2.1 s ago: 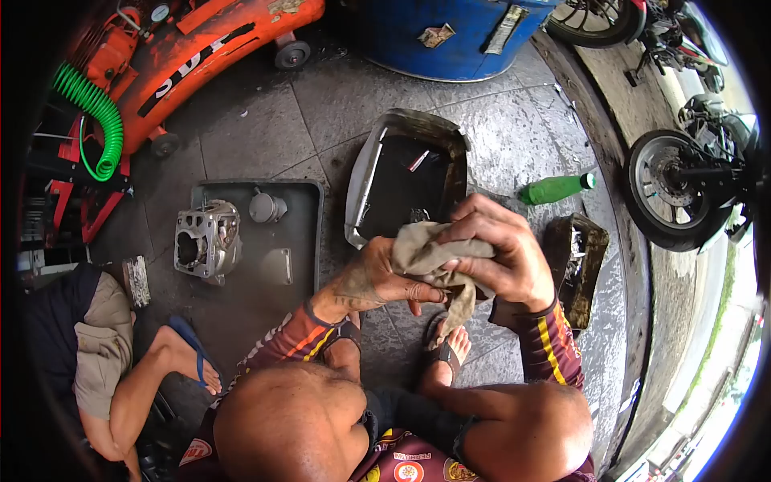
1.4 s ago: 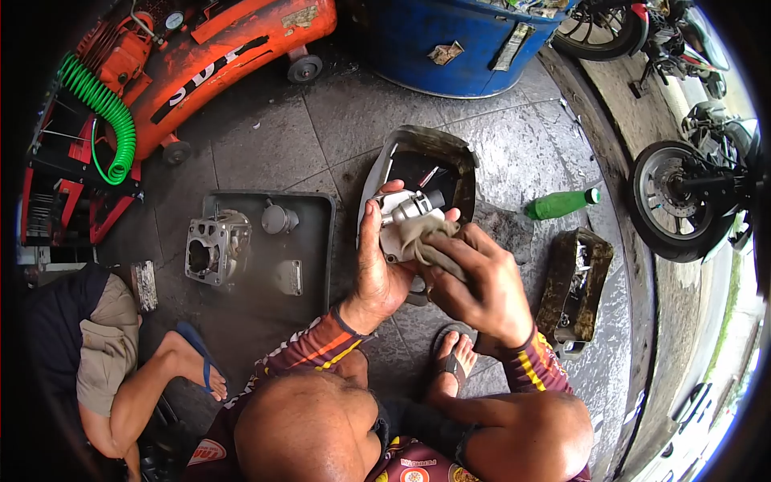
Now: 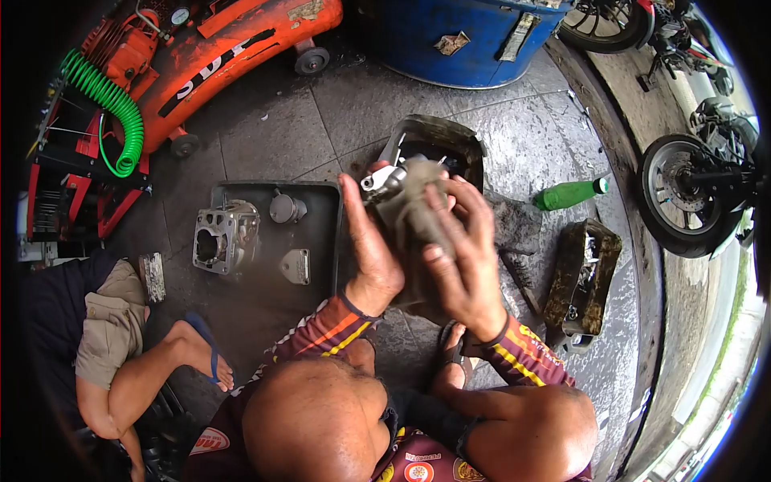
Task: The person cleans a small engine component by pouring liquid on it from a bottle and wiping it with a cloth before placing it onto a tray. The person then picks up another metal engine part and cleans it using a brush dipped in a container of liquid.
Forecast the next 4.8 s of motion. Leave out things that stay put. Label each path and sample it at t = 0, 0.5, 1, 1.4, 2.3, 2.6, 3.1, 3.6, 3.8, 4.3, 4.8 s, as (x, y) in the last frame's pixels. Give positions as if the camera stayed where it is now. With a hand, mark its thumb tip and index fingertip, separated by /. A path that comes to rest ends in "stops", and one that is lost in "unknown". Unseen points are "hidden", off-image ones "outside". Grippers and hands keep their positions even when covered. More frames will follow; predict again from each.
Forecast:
beige cloth rag: (416, 223) (449, 273) (523, 310) (514, 304) (392, 266) (391, 269) (513, 330) stops
small silver engine component: (388, 184) (410, 202) (310, 240) (315, 226) hidden hidden (314, 227) stops
curved metal engine cover: hidden hidden hidden hidden hidden (589, 247) (589, 247) (589, 247) (589, 246) (585, 247) (617, 286)
left hand: (334, 180)/(389, 161) (357, 180)/(399, 173) (301, 228)/(314, 225) (313, 223)/(312, 219) (411, 251)/(441, 254) (464, 295)/(486, 303) (473, 306)/(470, 290) (467, 297)/(465, 278) (442, 283)/(441, 270) (428, 286)/(427, 270) (417, 283)/(418, 267)
right hand: (428, 244)/(434, 187) (430, 302)/(421, 257) (549, 294)/(578, 271) (576, 287)/(573, 271) (417, 311)/(430, 259) (413, 328)/(422, 296) (565, 317)/(568, 300) (588, 255)/(586, 236) (593, 269)/(594, 268) (583, 252)/(590, 234) (619, 291)/(629, 276)

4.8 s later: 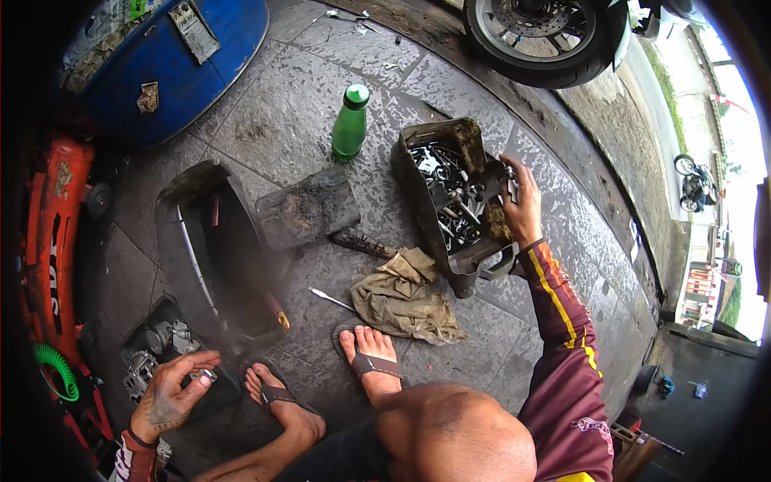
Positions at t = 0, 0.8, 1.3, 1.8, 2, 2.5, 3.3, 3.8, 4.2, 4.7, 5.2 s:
curved metal engine cover: (492, 184) (221, 276) (161, 289) (188, 284) (197, 281) (194, 277) (180, 270) (176, 265) (178, 274) (191, 285) (189, 287)
paintbrush with maroon handle: (272, 306) (272, 306) (257, 281) (231, 252) (209, 271) (217, 290) (213, 279) (210, 260) (203, 285) (205, 276) (216, 243)
left hand: (209, 380)/(213, 356) (241, 341)/(243, 297) (181, 305)/(179, 274) (174, 279)/(202, 273) (182, 272)/(207, 267) (180, 273)/(199, 266) (167, 270)/(184, 255) (171, 274)/(175, 253) (162, 276)/(185, 256) (178, 283)/(204, 274) (172, 287)/(196, 275)
right hand: (504, 184)/(504, 158) (268, 262)/(276, 223) (287, 311)/(260, 306) (222, 262)/(219, 250) (197, 285)/(195, 274) (207, 298)/(199, 289) (203, 295)/(199, 285) (198, 267)/(198, 259) (198, 304)/(193, 295) (202, 285)/(196, 276) (202, 250)/(204, 242)

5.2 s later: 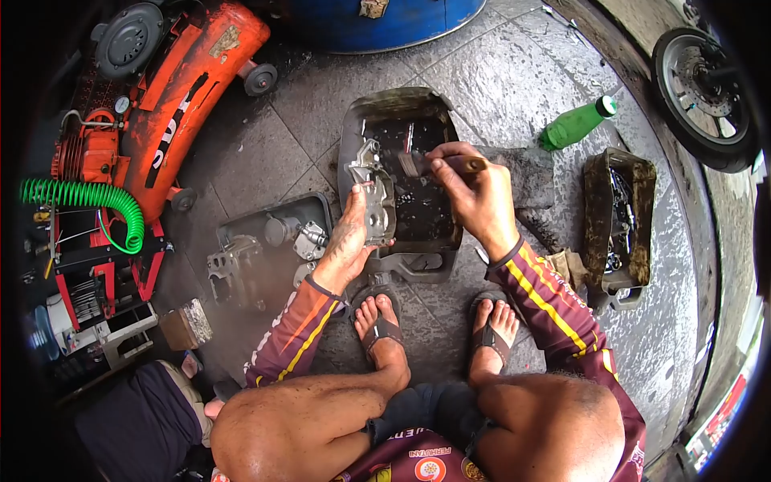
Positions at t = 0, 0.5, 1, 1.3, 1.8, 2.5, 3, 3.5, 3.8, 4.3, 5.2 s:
curved metal engine cover: (373, 193) (377, 202) (369, 195) (373, 203) (373, 197) (368, 197) (368, 193) (362, 192) (364, 191) (363, 182) (401, 181)
paintbrush with maroon handle: (440, 164) (442, 151) (431, 161) (449, 150) (451, 150) (434, 169) (400, 201) (421, 184) (407, 182) (402, 207) (475, 137)
left hand: (353, 185)/(379, 186) (354, 188)/(383, 186) (348, 184)/(371, 183) (355, 187)/(378, 184) (352, 182)/(376, 178) (347, 181)/(369, 176) (350, 186)/(373, 181) (340, 182)/(374, 193) (348, 182)/(378, 195) (344, 175)/(369, 185) (396, 201)/(370, 166)
right hand: (435, 164)/(436, 157) (437, 143)/(435, 140) (428, 161)/(431, 154) (448, 145)/(446, 142) (450, 143)/(449, 142) (434, 161)/(434, 158) (402, 207)/(399, 192) (424, 192)/(425, 181) (407, 191)/(408, 177) (404, 213)/(402, 200) (485, 123)/(480, 122)

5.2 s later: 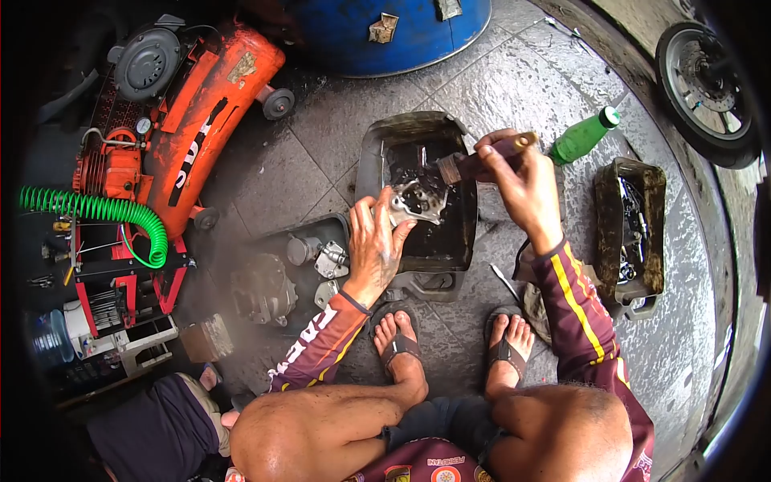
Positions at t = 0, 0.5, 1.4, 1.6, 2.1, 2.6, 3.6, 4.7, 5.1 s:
curved metal engine cover: (416, 202) (394, 210) (400, 220) (400, 218) (400, 217) (395, 217) (391, 217) (395, 226) (399, 223)
paintbrush with maroon handle: (482, 159) (447, 185) (437, 204) (436, 194) (434, 194) (428, 204) (435, 186) (414, 181) (417, 187)
left hand: (411, 221)/(386, 189) (396, 225)/(371, 189) (395, 236)/(385, 199) (394, 238)/(389, 200) (395, 234)/(388, 188) (393, 235)/(385, 198) (384, 232)/(370, 179) (385, 247)/(398, 231) (386, 247)/(401, 234)
right hand: (490, 145)/(486, 144) (442, 189)/(449, 186) (432, 209)/(439, 204) (434, 198)/(440, 193) (429, 196)/(435, 191) (423, 210)/(427, 204) (431, 186)/(434, 180) (410, 188)/(417, 179) (423, 189)/(426, 179)

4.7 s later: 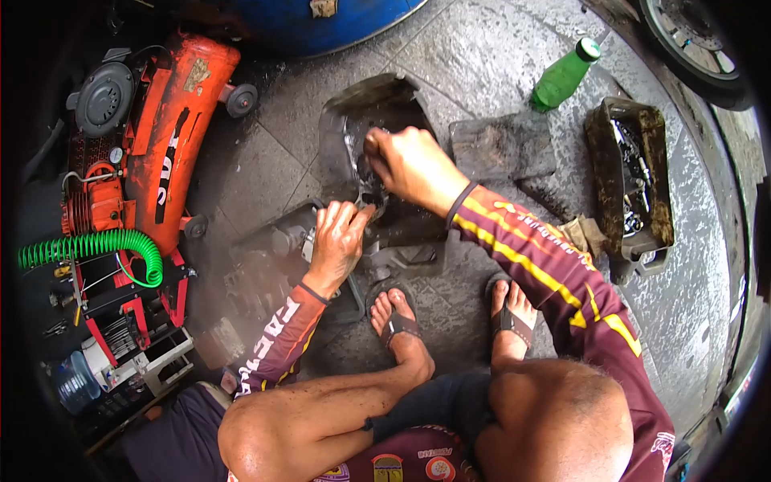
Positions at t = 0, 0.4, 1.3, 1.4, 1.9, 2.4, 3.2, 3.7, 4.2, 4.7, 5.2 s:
curved metal engine cover: (367, 202) (371, 199) (371, 203) (371, 206) (362, 200) (358, 204) (351, 207) (351, 208) (358, 200) (355, 206) (348, 205)
paintbrush with maroon handle: (375, 152) (382, 157) (387, 151) (382, 151) (392, 152) (385, 152) (367, 173) (366, 178) (395, 150) (376, 180) (373, 190)
left hand: (361, 226)/(371, 207) (362, 226)/(375, 210) (363, 225)/(375, 207) (360, 225)/(372, 206) (358, 217)/(362, 193) (347, 229)/(347, 214) (344, 225)/(344, 222) (345, 229)/(349, 223) (329, 219)/(331, 215) (325, 222)/(328, 216) (326, 225)/(332, 217)
right hand: (371, 160)/(379, 149) (390, 159)/(392, 147) (392, 162)/(395, 149) (383, 160)/(391, 148) (390, 160)/(397, 152) (391, 158)/(396, 149) (362, 181)/(371, 173) (363, 189)/(369, 180) (394, 153)/(396, 138) (376, 185)/(377, 179) (370, 195)/(369, 187)

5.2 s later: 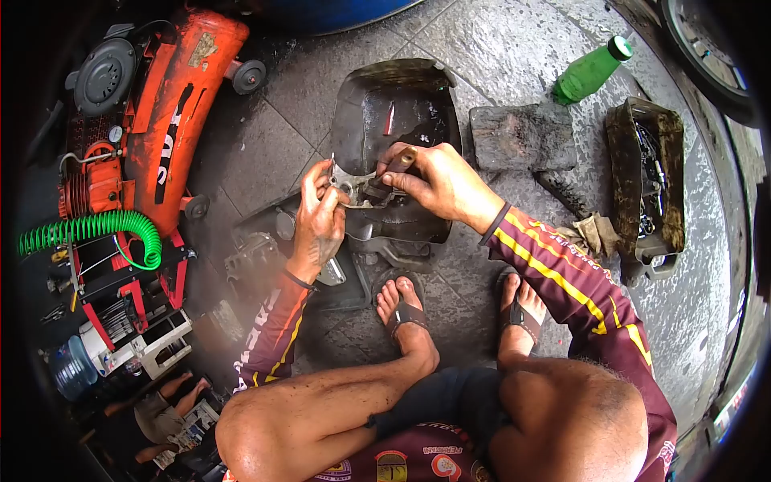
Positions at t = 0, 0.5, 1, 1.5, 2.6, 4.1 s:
curved metal engine cover: (360, 188) (372, 198) (365, 193) (370, 173) (363, 178) (363, 180)
paintbrush with maroon handle: (390, 174) (405, 177) (398, 153) (397, 165) (393, 165) (390, 164)
left hand: (335, 208)/(343, 200) (357, 201)/(352, 175) (352, 199)/(344, 177) (357, 201)/(350, 177) (355, 196)/(345, 179) (347, 189)/(334, 164)
right hand: (388, 179)/(386, 169) (400, 184)/(404, 173) (393, 162)/(396, 152) (389, 176)/(395, 169) (388, 175)/(390, 167) (385, 171)/(387, 161)

